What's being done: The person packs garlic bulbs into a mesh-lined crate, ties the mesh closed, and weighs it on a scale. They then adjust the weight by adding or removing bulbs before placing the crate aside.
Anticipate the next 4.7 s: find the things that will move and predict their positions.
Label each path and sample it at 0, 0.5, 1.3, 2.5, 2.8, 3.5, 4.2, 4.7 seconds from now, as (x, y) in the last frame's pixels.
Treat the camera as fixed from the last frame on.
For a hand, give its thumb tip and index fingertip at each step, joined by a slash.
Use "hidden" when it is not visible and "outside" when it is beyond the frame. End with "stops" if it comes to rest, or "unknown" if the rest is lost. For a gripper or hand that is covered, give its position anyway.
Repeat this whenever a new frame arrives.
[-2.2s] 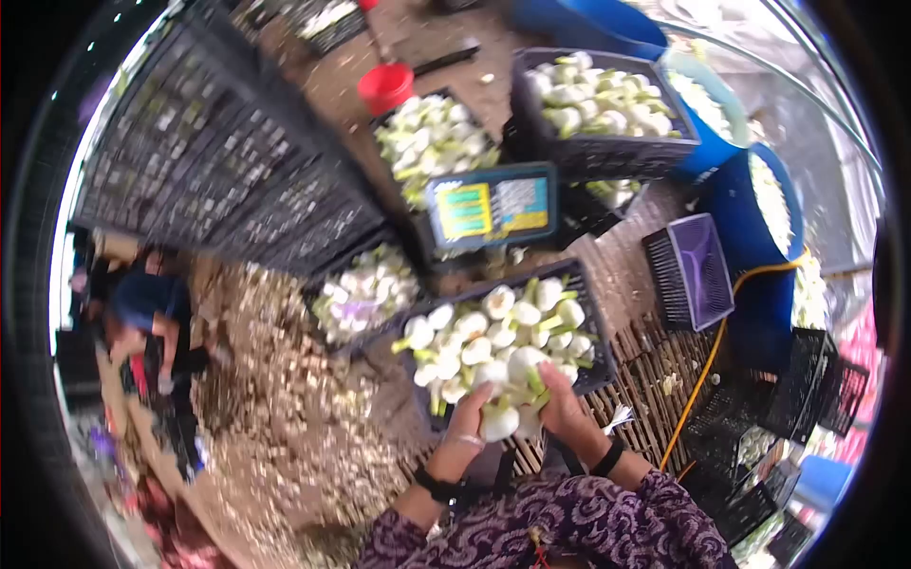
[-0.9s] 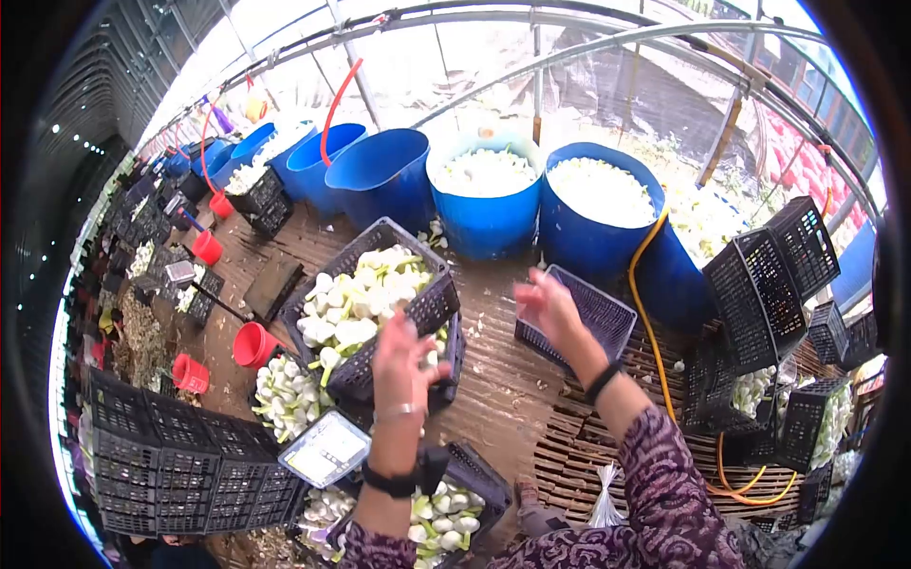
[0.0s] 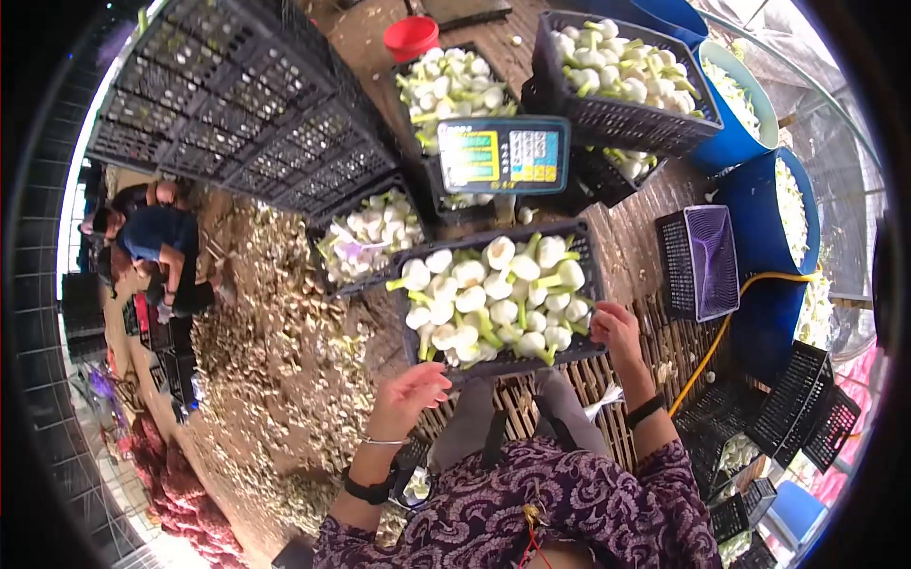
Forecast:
garlic bulb with green stem: (500, 253) (500, 253) (500, 253) (489, 256) (495, 306) (497, 364) (551, 366) (561, 364)
left hand: (437, 386)/(443, 369) (390, 393)/(396, 383) (431, 313)/(410, 283) (415, 326)/(417, 314) (420, 337)/(424, 325) (402, 305)/(397, 299) (427, 285)/(425, 277) (439, 300)/(440, 277)
right hand: (603, 311)/(598, 305) (508, 288)/(505, 282) (507, 258)/(519, 232) (494, 266)/(490, 241) (517, 309)/(493, 281) (529, 348)/(489, 345) (565, 348)/(544, 350) (572, 347)/(555, 347)

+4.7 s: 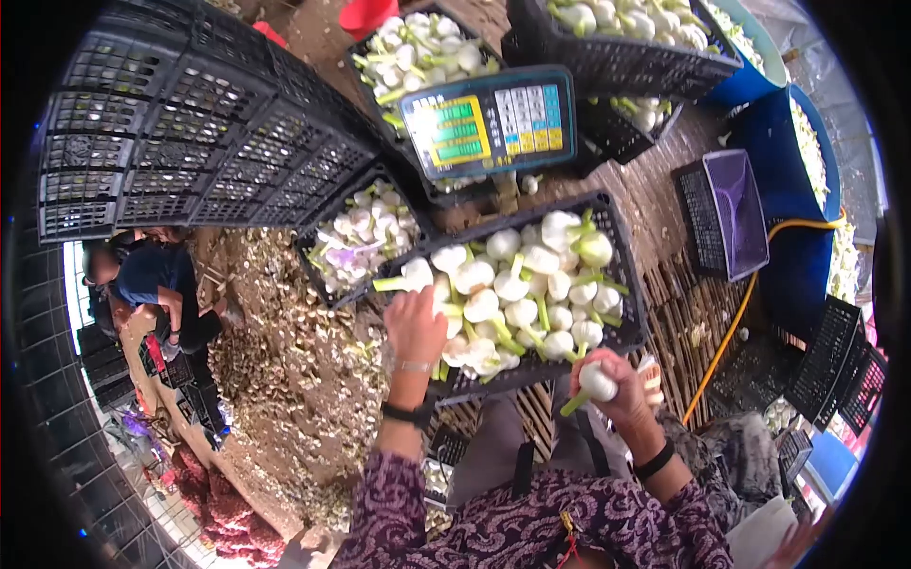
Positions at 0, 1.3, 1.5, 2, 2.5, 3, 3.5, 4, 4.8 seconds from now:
garlic bulb with green stem: (596, 383) (595, 375) (613, 344) hidden hidden hidden hidden hidden hidden
garlic bulb with green stem: (587, 334) (591, 333) (602, 300) hidden hidden hidden hidden hidden hidden
large garlic bulb with long stem: (559, 230) (559, 230) (559, 230) (559, 230) (554, 234) (532, 255) stops
left hand: (440, 316)/(437, 289) (495, 357)/(489, 322) (501, 342)/(493, 316) (495, 333)/(493, 311) (413, 310)/(372, 298) (473, 319)/(468, 296) (463, 309)/(462, 271) (517, 288)/(525, 253) (490, 215)/(483, 206)
right hand: (608, 364)/(587, 362) (626, 329)/(588, 320) (653, 294)/(620, 277) (768, 28)/(742, 17) (568, 238)/(557, 220) (534, 315)/(526, 294) (518, 302)/(520, 277) (636, 212)/(630, 215) (611, 180)/(610, 179)

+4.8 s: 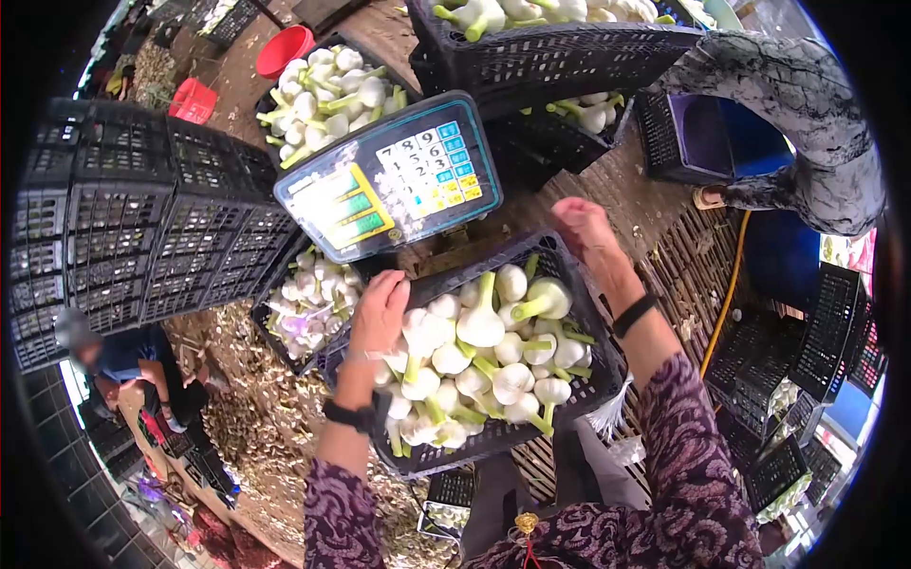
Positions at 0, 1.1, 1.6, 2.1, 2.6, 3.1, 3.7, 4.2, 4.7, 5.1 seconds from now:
purple mesh liner: (473, 353) (474, 350) (474, 353) (478, 345) (484, 355) (465, 368) (441, 376) (462, 366) (387, 397) (415, 393)
left hand: (413, 293)/(406, 278) (391, 348)/(392, 342) (323, 389)/(317, 370) (354, 400)/(370, 395) (372, 443)/(379, 442) (379, 466)/(379, 466) (304, 440)/(315, 433) (326, 340)/(327, 347) (307, 480)/(304, 474) (324, 487)/(317, 476)
right hand: (557, 212)/(556, 212) (606, 320)/(598, 302) (621, 381)/(622, 383) (621, 376)/(623, 368) (467, 375)/(457, 352) (476, 371)/(460, 351) (484, 370)/(461, 350) (480, 369)/(459, 349) (479, 369)/(462, 348) (443, 384)/(419, 359)

